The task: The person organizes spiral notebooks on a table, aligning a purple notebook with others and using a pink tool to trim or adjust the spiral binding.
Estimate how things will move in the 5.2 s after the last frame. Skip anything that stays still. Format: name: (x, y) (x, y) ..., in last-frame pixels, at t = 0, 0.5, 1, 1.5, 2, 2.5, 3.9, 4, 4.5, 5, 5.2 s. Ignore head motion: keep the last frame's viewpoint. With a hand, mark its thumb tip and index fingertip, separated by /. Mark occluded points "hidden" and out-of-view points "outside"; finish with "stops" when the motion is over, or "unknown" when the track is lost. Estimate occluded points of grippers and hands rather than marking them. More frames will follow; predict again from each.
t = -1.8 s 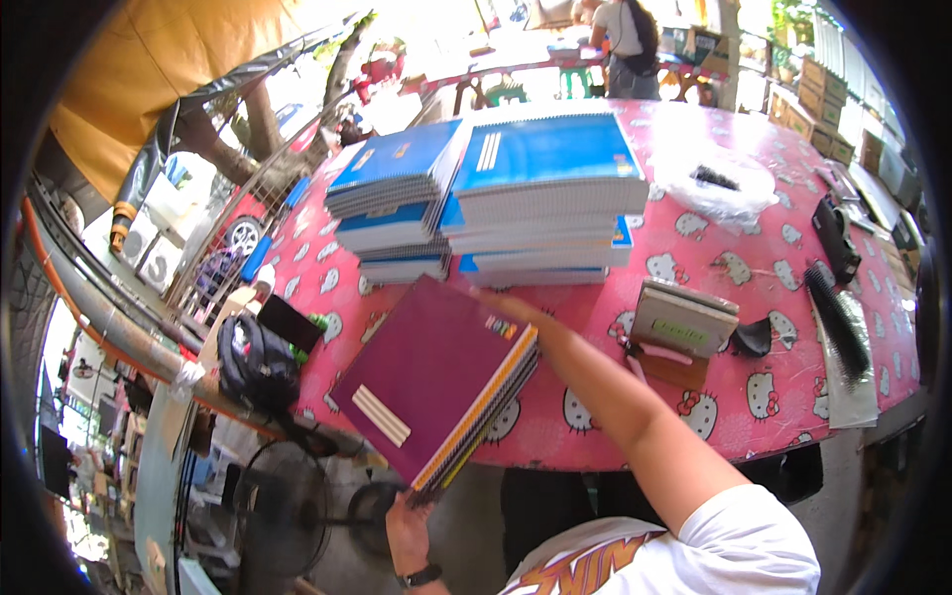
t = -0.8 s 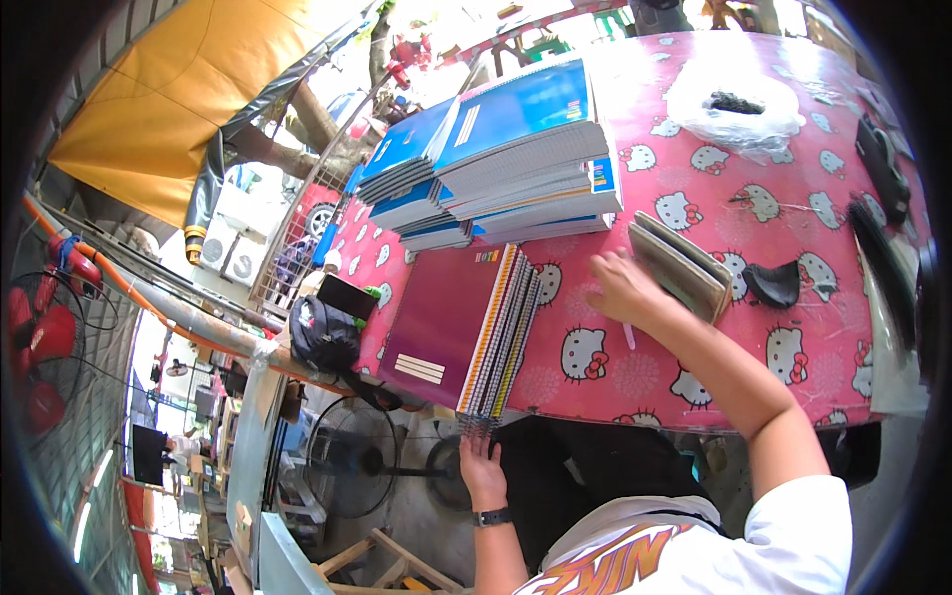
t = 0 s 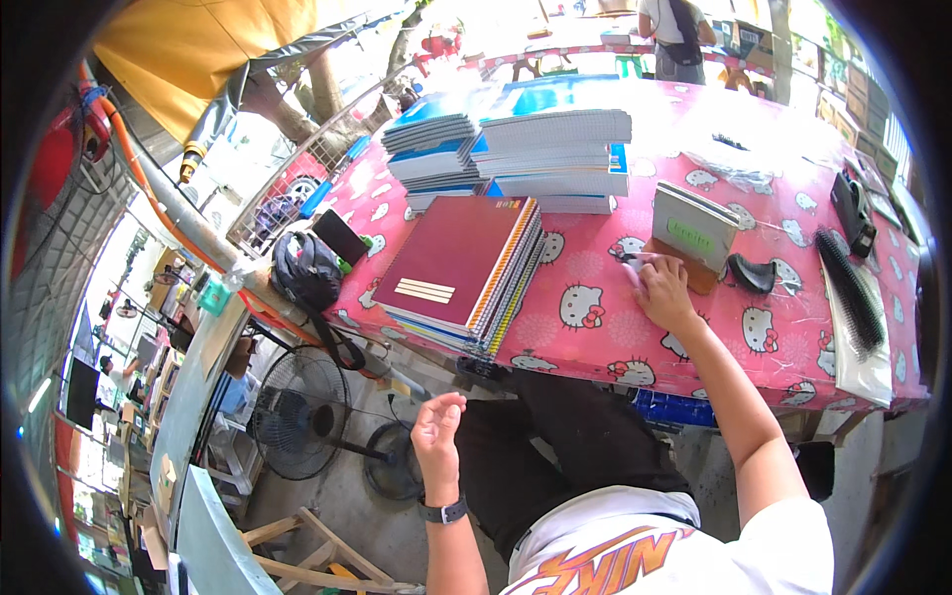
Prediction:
pink-handled cutting pliers: (634, 266) (611, 273) (595, 276) (595, 269) (602, 261) (612, 250) (482, 342) (481, 343) (498, 347) stops
left hand: (454, 407)/(454, 396) (418, 311)/(408, 299) (440, 129)/(435, 110) (450, 125)/(443, 117) (447, 127)/(443, 119) (453, 192)/(448, 179) (478, 360)/(467, 341) (478, 359)/(468, 341) (476, 356)/(465, 346) stops
right hand: (634, 293)/(647, 261) (623, 298)/(627, 292) (633, 311)/(597, 327) (635, 310)/(597, 327) (645, 300)/(604, 314) (648, 298)/(605, 296) (508, 371)/(494, 386) (506, 371)/(496, 387) (521, 376)/(500, 395) (505, 374)/(481, 397) (499, 375)/(493, 396)

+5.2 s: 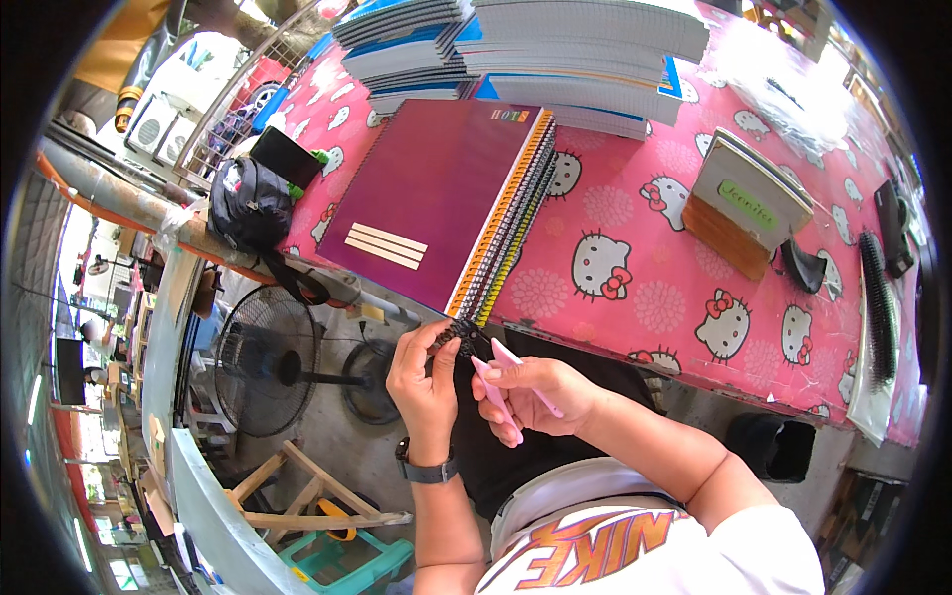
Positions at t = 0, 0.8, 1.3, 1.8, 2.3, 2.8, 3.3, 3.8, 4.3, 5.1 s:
pink-handled cutting pliers: (494, 372) (496, 377) (496, 369) (525, 364) (518, 307) (514, 303) (515, 306) (518, 309) (516, 315) (526, 308)
left hand: (456, 336)/(444, 322) (459, 338)/(447, 327) (457, 341)/(444, 325) (460, 340)/(446, 330) (467, 337)/(452, 330) (469, 336)/(456, 327) (468, 338)/(454, 328) (451, 338)/(450, 331) (477, 335)/(461, 328) (479, 329)/(469, 326)
right hand: (491, 368)/(482, 394) (496, 365)/(461, 398) (489, 361)/(485, 399) (533, 377)/(530, 341) (538, 318)/(543, 282) (548, 310)/(540, 277) (546, 316)/(542, 290) (544, 318)/(538, 282) (539, 322)/(542, 295) (545, 325)/(548, 287)

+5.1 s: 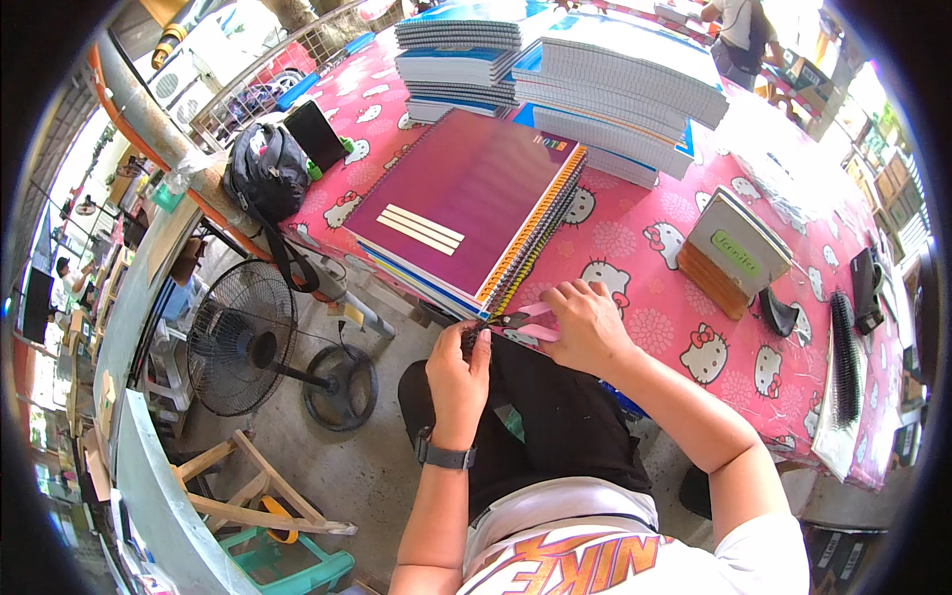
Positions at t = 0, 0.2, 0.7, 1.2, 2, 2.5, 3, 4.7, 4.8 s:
pink-handled cutting pliers: (528, 320) (526, 322) (532, 320) (531, 320) (523, 324) (542, 312) (621, 276) (602, 301) (584, 308)
left hand: (486, 330)/(475, 327) (486, 331)/(474, 328) (478, 331)/(469, 325) (481, 333)/(469, 324) (480, 336)/(468, 326) (473, 343)/(463, 333) (612, 332)/(611, 307) (492, 345)/(475, 332) (494, 344)/(477, 331)
right hand: (544, 338)/(551, 303) (533, 331)/(548, 313) (541, 337)/(553, 307) (544, 340)/(551, 303) (538, 339)/(544, 310) (555, 325)/(571, 302) (633, 297)/(603, 300) (609, 327)/(599, 292) (603, 329)/(594, 293)

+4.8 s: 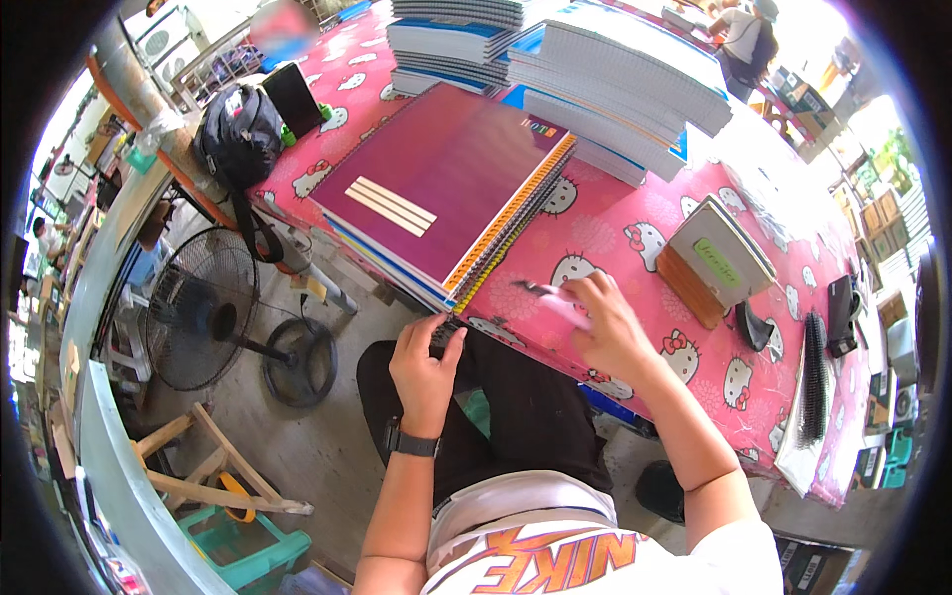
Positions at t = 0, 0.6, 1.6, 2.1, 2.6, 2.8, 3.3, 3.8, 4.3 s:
pink-handled cutting pliers: (556, 302) (510, 316) (506, 318) (502, 315) (506, 316) (506, 316) (502, 318) (500, 316) (607, 283)
left hand: (459, 332)/(442, 317) (459, 327)/(447, 315) (452, 329)/(444, 320) (455, 328)/(447, 318) (456, 329)/(447, 320) (456, 330)/(445, 316) (448, 324)/(452, 318) (450, 324)/(450, 316) (463, 353)/(462, 340)
right hand: (574, 326)/(568, 288) (528, 332)/(518, 297) (516, 331)/(521, 301) (512, 331)/(518, 299) (510, 326)/(519, 304) (504, 327)/(520, 303) (507, 331)/(516, 297) (501, 328)/(519, 307) (597, 296)/(620, 264)

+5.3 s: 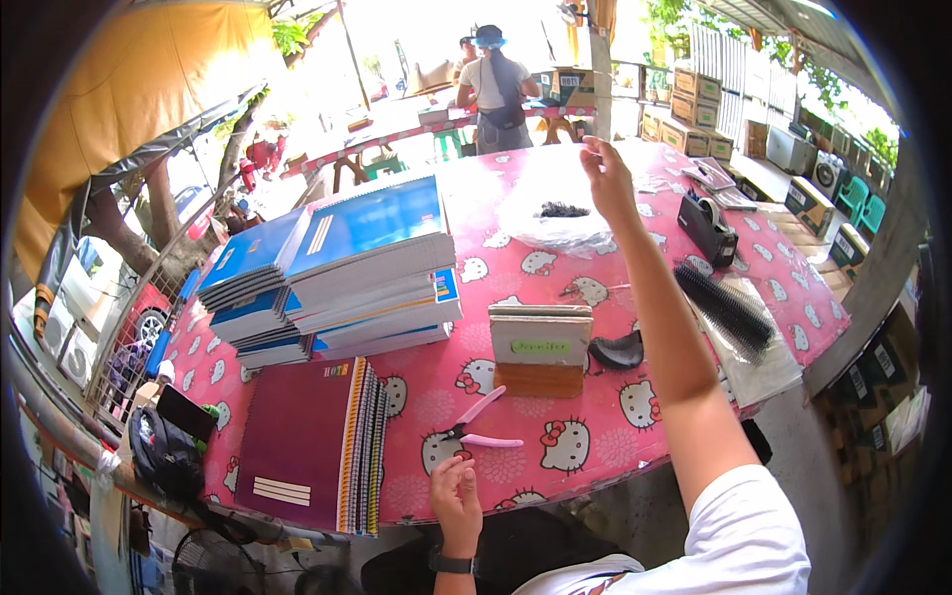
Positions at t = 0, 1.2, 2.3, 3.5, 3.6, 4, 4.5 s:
stack of spiral notebooks with purple cover: (309, 442) (310, 443) (304, 451) (291, 456) stops
pink-handled cutting pliers: (473, 427) (473, 427) (474, 433) (340, 556) stops
left hand: (474, 470)/(473, 462) (225, 506)/(247, 478) (290, 523)/(309, 510) (277, 515)/(276, 506) (281, 515)/(273, 511) (273, 515)/(277, 506) (274, 514)/(287, 504)
right hand: (582, 148)/(586, 139) (342, 523)/(378, 491) (484, 460)/(469, 407) (367, 552)/(335, 526) (365, 558)/(335, 529) stops

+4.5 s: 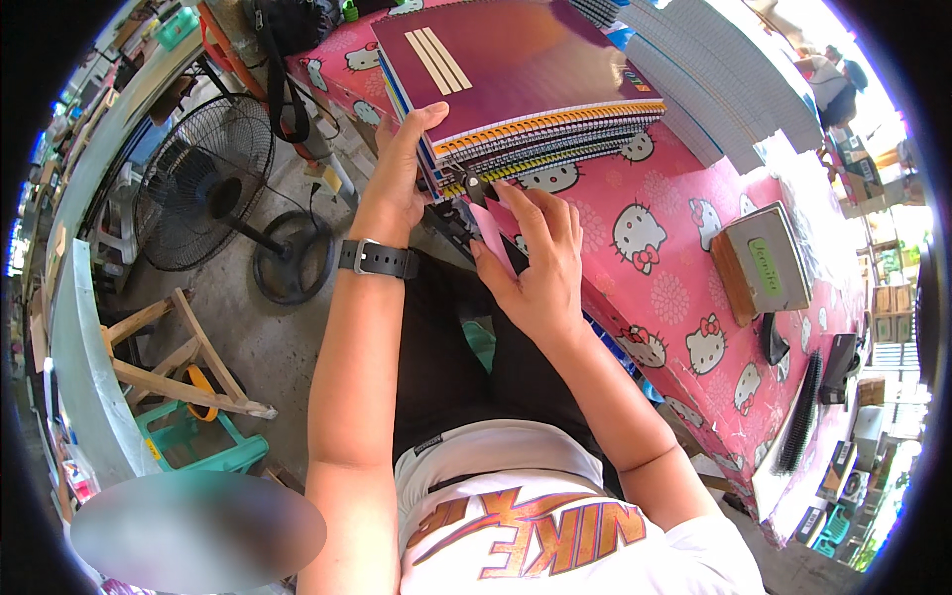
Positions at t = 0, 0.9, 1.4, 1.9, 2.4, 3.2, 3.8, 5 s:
pink-handled cutting pliers: (486, 220) (488, 228) (484, 225) (479, 233) (474, 237) (481, 236) (471, 242) (472, 237)
right hand: (481, 249)/(502, 185) (478, 246)/(492, 196) (479, 254)/(493, 196) (475, 256)/(491, 199) (470, 263)/(485, 207) (470, 254)/(481, 217) (475, 257)/(487, 204) (480, 253)/(489, 203)

